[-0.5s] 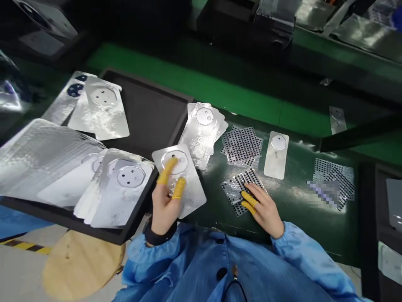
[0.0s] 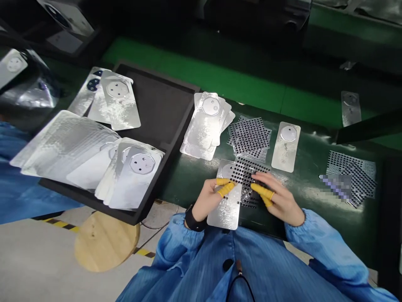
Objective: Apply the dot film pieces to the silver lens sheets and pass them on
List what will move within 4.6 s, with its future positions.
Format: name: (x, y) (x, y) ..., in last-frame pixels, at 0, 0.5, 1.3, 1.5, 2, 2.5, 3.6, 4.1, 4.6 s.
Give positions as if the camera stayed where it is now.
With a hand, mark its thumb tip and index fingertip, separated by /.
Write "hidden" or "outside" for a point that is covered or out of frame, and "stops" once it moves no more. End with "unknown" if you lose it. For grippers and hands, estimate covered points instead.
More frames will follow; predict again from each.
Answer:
silver lens sheet: (225, 195) (228, 191) (214, 190) (226, 193) (228, 190) (197, 182) (226, 193) (216, 186) (215, 187)
clear film with black dots: (249, 180) (244, 175) (245, 168) (245, 168) (245, 168) (241, 172) (241, 176) (236, 167) (236, 167)
left hand: (242, 186)/(239, 186) (236, 185)/(240, 183) (218, 187)/(193, 158) (235, 193)/(221, 163) (233, 195)/(220, 162) (199, 176)/(180, 155) (228, 189)/(236, 183) (212, 180)/(203, 161) (218, 181)/(222, 181)
right hand: (259, 193)/(249, 189) (239, 185)/(234, 184) (239, 179)/(237, 178) (238, 189)/(225, 186) (234, 202)/(229, 189) (239, 188)/(237, 171) (239, 178)/(234, 176) (226, 171)/(218, 170) (226, 189)/(211, 171)

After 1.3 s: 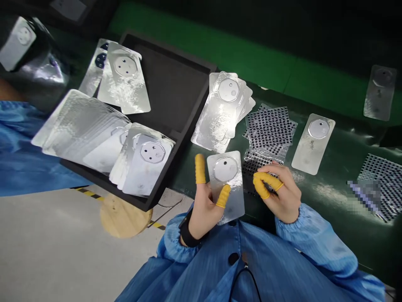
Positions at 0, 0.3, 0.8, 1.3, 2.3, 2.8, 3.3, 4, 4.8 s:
silver lens sheet: (225, 186) (240, 194) (243, 191) (207, 176) (237, 191) (229, 183) (237, 187) (235, 181) hidden
clear film with black dots: (261, 170) (261, 170) (261, 170) (258, 172) (257, 176) (256, 169) (256, 169) (256, 169) (252, 174)
left hand: (231, 186)/(205, 151) (250, 196)/(236, 159) (248, 197)/(235, 159) (210, 172)/(191, 147) (240, 186)/(250, 181) (226, 178)/(216, 155) (233, 182)/(238, 181) (231, 178)/(231, 164) unknown
right hand: (255, 179)/(253, 179) (255, 191)/(240, 187) (250, 206)/(244, 190) (253, 187)/(254, 170) (254, 176)/(249, 174) (242, 169)/(234, 168) (241, 191)/(226, 171) (251, 177)/(244, 158) (255, 190)/(250, 185)

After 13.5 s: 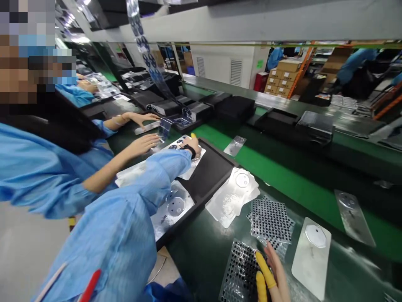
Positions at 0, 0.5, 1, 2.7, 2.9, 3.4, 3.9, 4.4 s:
silver lens sheet: (235, 146) (229, 180) (219, 241) (242, 278) (240, 278) (209, 243) (234, 286) (234, 276)
clear film with black dots: (242, 273) (242, 273) (260, 272) (270, 272) (270, 272) (261, 280) (265, 284) (259, 276)
right hand: (267, 271)/(267, 248) (262, 279)/(255, 267) (274, 288)/(273, 272) (254, 294)/(247, 275) (250, 290)/(245, 262) (256, 286)/(253, 267) (259, 288)/(254, 281) (253, 271)/(247, 260)

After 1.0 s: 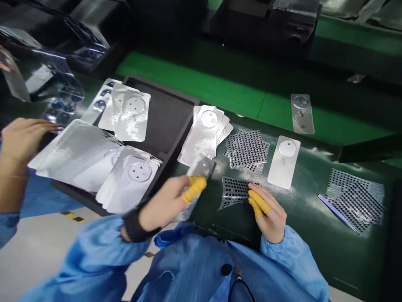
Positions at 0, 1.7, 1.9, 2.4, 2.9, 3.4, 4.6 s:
silver lens sheet: (195, 186) (224, 204) (222, 204) (185, 192) (221, 208) (221, 202) (220, 205)
left hand: (201, 186)/(201, 179) (225, 211)/(216, 170) (224, 210)/(210, 168) (194, 190)/(195, 177) (229, 202)/(234, 197) (220, 200)/(232, 194) (222, 209)/(209, 169)
right hand: (251, 198)/(247, 191) (230, 213)/(225, 202) (229, 210)/(221, 193) (238, 202)/(233, 192) (238, 204)/(232, 202) (232, 195)/(226, 190) (225, 210)/(214, 193)

